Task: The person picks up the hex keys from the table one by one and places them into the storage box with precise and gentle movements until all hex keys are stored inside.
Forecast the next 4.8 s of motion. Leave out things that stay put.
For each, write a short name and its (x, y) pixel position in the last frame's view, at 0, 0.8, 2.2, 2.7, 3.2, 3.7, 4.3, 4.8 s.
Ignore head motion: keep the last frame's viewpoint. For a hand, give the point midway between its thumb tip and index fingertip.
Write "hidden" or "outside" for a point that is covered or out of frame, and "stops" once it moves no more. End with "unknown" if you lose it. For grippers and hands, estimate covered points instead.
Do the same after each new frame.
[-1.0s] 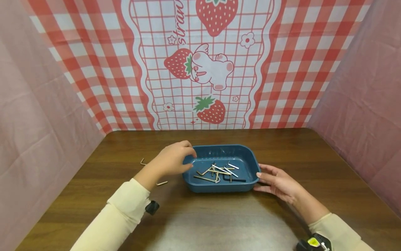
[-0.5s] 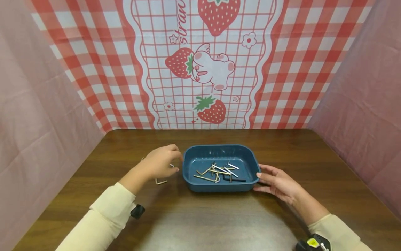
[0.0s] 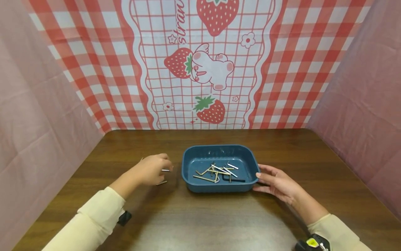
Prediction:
short brass hex key: (162, 183) (162, 183) (161, 184) (163, 178) (165, 170) (169, 165) (177, 155) (193, 157)
left hand: (171, 172) (160, 179) (158, 182) (162, 176) (168, 169) (172, 163) (181, 155) (194, 154)

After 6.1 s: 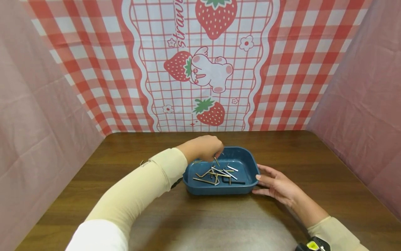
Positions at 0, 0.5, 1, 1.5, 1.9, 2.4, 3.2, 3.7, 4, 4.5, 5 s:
short brass hex key: (217, 162) (213, 170) (208, 178) stops
long brass hex key: (142, 164) (142, 164) (142, 164) (142, 164) (142, 164) (142, 164) (142, 164) (142, 164) (142, 164) (142, 164) (151, 168)
left hand: (216, 157) (216, 160) (220, 161) (225, 163) (220, 163) (205, 164) (181, 165) (167, 164) (161, 163) (155, 162) (153, 166)

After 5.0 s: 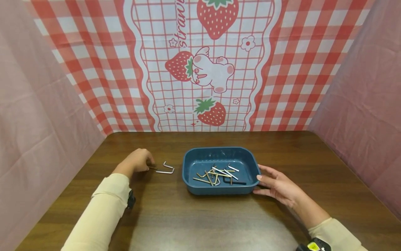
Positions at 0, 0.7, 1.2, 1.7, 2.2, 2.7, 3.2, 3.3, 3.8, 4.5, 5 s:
long brass hex key: (152, 167) (154, 167) (153, 164) (154, 162) (156, 160) (164, 157) (173, 154) (175, 153) (189, 152) (209, 153) (215, 160)
left hand: (154, 166) (154, 166) (154, 164) (154, 162) (158, 161) (162, 158) (171, 154) (175, 154) (190, 152) (209, 152) (216, 158)

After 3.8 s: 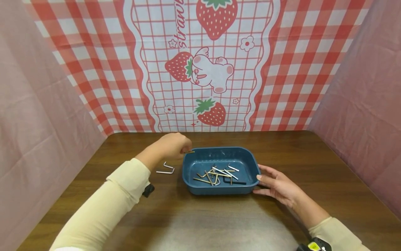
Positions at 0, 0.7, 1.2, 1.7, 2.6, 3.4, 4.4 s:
long brass hex key: (189, 152) (208, 153) (215, 160) (216, 167) (213, 171) stops
left hand: (190, 153) (209, 152) (216, 158) (217, 164) (220, 160) (213, 158) (185, 160)

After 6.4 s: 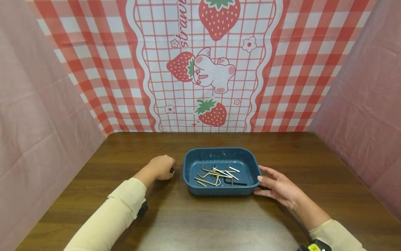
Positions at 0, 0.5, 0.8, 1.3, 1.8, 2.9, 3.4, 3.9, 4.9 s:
long silver hex key: (172, 172) (171, 174) (172, 174) (170, 173) (169, 169) (185, 159) (197, 156) (214, 154) (227, 168)
left hand: (176, 171) (175, 174) (175, 174) (174, 173) (172, 169) (188, 159) (201, 157) (218, 155) (230, 166)

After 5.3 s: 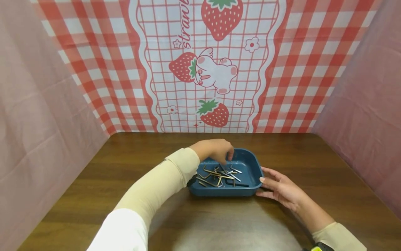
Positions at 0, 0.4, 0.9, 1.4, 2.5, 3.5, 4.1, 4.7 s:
left hand: (230, 161) (228, 165) (211, 159) (196, 157) (177, 167) (177, 169) (174, 168) (175, 165)

